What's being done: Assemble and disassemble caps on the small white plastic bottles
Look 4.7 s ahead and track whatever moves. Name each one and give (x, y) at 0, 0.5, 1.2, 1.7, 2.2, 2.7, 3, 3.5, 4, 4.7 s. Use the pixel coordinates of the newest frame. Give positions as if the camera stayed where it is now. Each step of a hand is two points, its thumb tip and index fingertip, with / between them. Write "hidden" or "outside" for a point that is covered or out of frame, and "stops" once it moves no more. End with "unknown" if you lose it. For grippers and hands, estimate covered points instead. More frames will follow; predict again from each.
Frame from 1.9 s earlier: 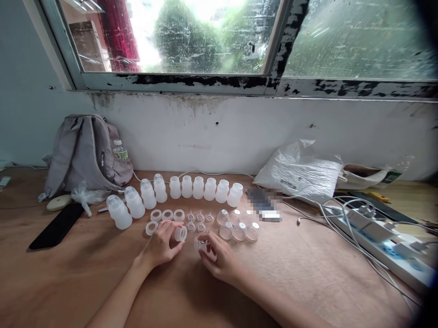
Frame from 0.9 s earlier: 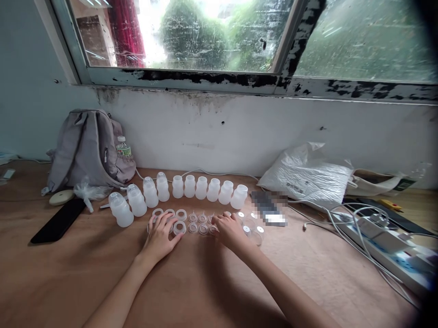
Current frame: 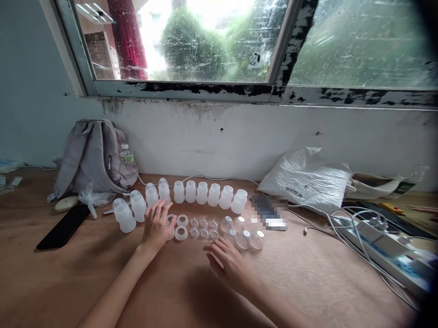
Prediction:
white plastic bottle: (164, 192) (168, 195) (205, 262) (216, 266) (225, 282) (222, 292) (222, 290) (221, 283) (220, 280) (210, 260)
clear dome cap: (163, 183) (177, 205) (208, 250) (235, 251) (251, 270) (253, 268) (248, 261) (243, 250) (244, 241) (273, 241)
white screw ring: (164, 189) (177, 210) (207, 256) (228, 257) (242, 275) (245, 277) (242, 271) (238, 263) (236, 261) (223, 252)
clear silicone nipple: hidden hidden hidden hidden hidden hidden (249, 265) (243, 255) (241, 253) (231, 248)
left hand: (174, 216)/(174, 204) (172, 187)/(171, 182) (211, 270)/(207, 241) (220, 281)/(222, 250) (231, 307)/(234, 289) (223, 297)/(234, 302) (224, 289)/(234, 298) (225, 280)/(233, 288) (226, 280)/(232, 284) (210, 273)/(212, 244)
right hand: (212, 252)/(205, 252) (219, 263)/(210, 262) (228, 260)/(221, 253) (238, 252)/(231, 241) (251, 255)/(251, 271) (257, 257)/(250, 268) (251, 247)/(255, 266) (241, 239)/(253, 254) (241, 235)/(249, 252) (269, 226)/(274, 244)

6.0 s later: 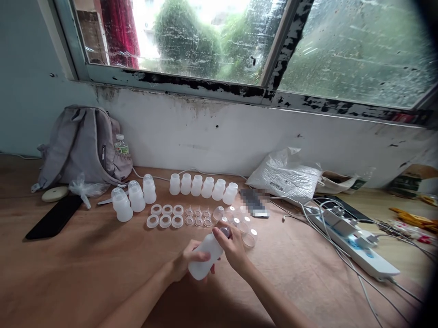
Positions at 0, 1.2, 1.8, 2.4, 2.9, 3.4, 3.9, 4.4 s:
white plastic bottle: (205, 257) (205, 253) (199, 234) (181, 200) (164, 186) stops
white screw ring: (219, 240) (219, 230) (224, 220) (222, 227) (205, 245) (203, 245) (200, 238) (198, 244)
clear silicone nipple: (225, 232) (224, 224) (228, 218) (226, 225) (208, 242) (206, 241) (205, 237) (203, 244)
left hand: (209, 255)/(216, 261) (208, 237)/(217, 247) (208, 245)/(203, 224) (191, 200)/(188, 192) (169, 185)/(166, 177) (173, 181)/(169, 171) (202, 247)/(206, 228) (199, 250)/(202, 236)
right hand: (213, 228)/(216, 237) (227, 219)/(226, 222) (234, 215)/(231, 214) (231, 220)/(227, 220) (210, 241)/(205, 241) (205, 243)/(203, 240) (208, 240)/(206, 235) (208, 249)/(206, 245)

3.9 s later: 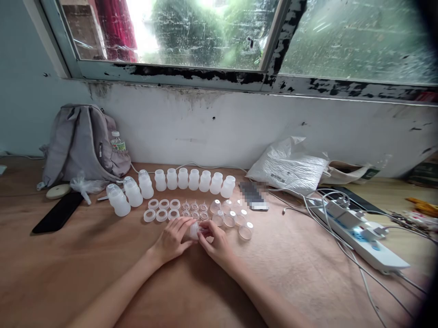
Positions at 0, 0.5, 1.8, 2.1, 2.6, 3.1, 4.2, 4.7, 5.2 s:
white screw ring: (194, 231) (192, 237) (146, 231) (146, 227) stops
clear silicone nipple: (198, 231) (197, 237) (186, 227) (186, 224) stops
white plastic bottle: (146, 187) (146, 187) (146, 187) (146, 187) (146, 187) (146, 189) (194, 236) (200, 241) (187, 256)
clear dome cap: (143, 175) (143, 175) (143, 175) (143, 175) (143, 175) hidden (197, 232) (212, 226) (210, 228)
white screw ring: (144, 180) (144, 180) (144, 180) (144, 180) (144, 180) hidden (195, 235) (207, 233) (205, 237)
left hand: (195, 240)/(199, 222) (192, 243)/(195, 229) (146, 236)/(146, 223) (146, 232)/(146, 218) (148, 225)/(148, 212) (148, 172)/(141, 171) (198, 243)/(196, 218) (208, 256)/(204, 241) (191, 249)/(205, 256)
right hand: (200, 233)/(199, 229) (202, 242)/(199, 237) (189, 229)/(187, 221) (188, 226)/(186, 219) (198, 227)/(195, 224) (211, 226)/(208, 223) (205, 235)/(196, 231) (214, 229)/(210, 216) (217, 224)/(211, 219)

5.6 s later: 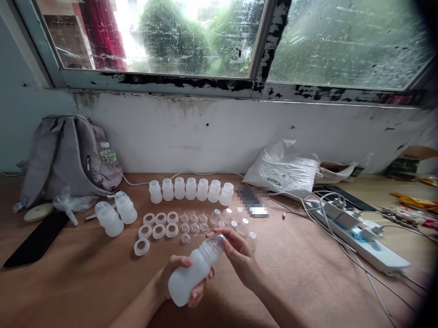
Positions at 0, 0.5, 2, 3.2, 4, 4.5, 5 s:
white plastic bottle: (190, 275) (190, 288) (190, 288) (191, 283) (190, 280) (191, 276) (200, 260)
clear dome cap: (216, 243) (236, 229) (237, 243) stops
white screw ring: (209, 251) (210, 268) (208, 258) (209, 256) (211, 255) (211, 250) (219, 236)
clear silicone nipple: hidden (217, 260) (214, 252) (215, 249) (216, 248) (216, 242) (224, 234)
left hand: (190, 263)/(209, 281) (193, 287)/(210, 288) (197, 281)/(210, 282) (196, 277)/(213, 278) (194, 264)/(211, 265) (196, 263)/(211, 261) (208, 274)/(204, 247)
right hand: (226, 238)/(218, 231) (233, 225)/(232, 219) (212, 264)/(206, 255) (220, 245)/(220, 240) (220, 238)/(221, 240) (222, 236)/(220, 237) (232, 231)/(229, 230)

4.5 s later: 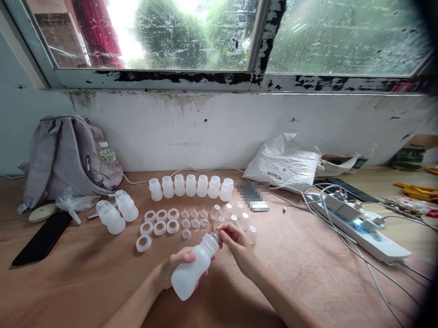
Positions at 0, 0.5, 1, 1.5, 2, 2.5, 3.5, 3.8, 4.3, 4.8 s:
white plastic bottle: (191, 270) (200, 254) (204, 260) (154, 207) (143, 196) stops
white screw ring: (210, 244) (218, 231) (221, 232) (214, 246) (206, 262) (205, 259) (200, 255) (198, 255) (174, 253) (158, 245)
clear silicone nipple: (216, 237) (223, 229) (225, 227) (217, 242) (208, 256) (208, 253) (203, 253) (204, 254) (200, 249) (196, 235)
left hand: (195, 257)/(211, 255) (208, 267)/(203, 242) (210, 267)/(210, 241) (156, 203)/(153, 195) (145, 193)/(141, 187) (145, 190)/(142, 184) (201, 264)/(201, 245) (199, 262)/(199, 246) (174, 256)/(174, 243) (159, 249)/(154, 236)
right hand: (221, 230)/(219, 231) (231, 225)/(227, 225) (231, 226)/(229, 226) (220, 238)/(217, 239) (206, 257)/(203, 254) (204, 257)/(204, 251) (206, 249)/(202, 252) (207, 252)/(199, 248) (206, 251)/(202, 242) (202, 236)/(199, 230)

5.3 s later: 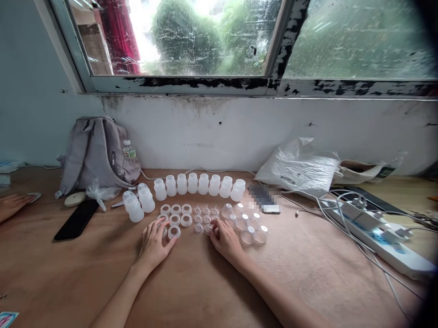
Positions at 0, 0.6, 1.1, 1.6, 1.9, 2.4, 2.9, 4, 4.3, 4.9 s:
white plastic bottle: (146, 200) (148, 200) (157, 187) (211, 237) (209, 238) (213, 262) (199, 265) (160, 296) (174, 281) (212, 260)
clear dome cap: (142, 190) (143, 190) (150, 182) (206, 224) (212, 230) (220, 228) (226, 234) (252, 238) (237, 235) (242, 239)
left hand: (173, 237)/(171, 224) (150, 202)/(145, 192) (161, 184)/(153, 178) (209, 229)/(207, 217) (218, 242)/(213, 222) (225, 257)/(221, 251) (202, 249)/(221, 266) (171, 287)/(175, 279) (187, 265)/(182, 259) (207, 268)/(208, 248)
right hand: (213, 231)/(210, 227) (217, 230)/(215, 221) (221, 229)/(219, 220) (221, 232)/(217, 224) (220, 234)/(216, 226) (221, 225)/(217, 218) (230, 218)/(223, 215) (256, 220)/(255, 218) (236, 235)/(234, 231) (210, 256)/(218, 250)

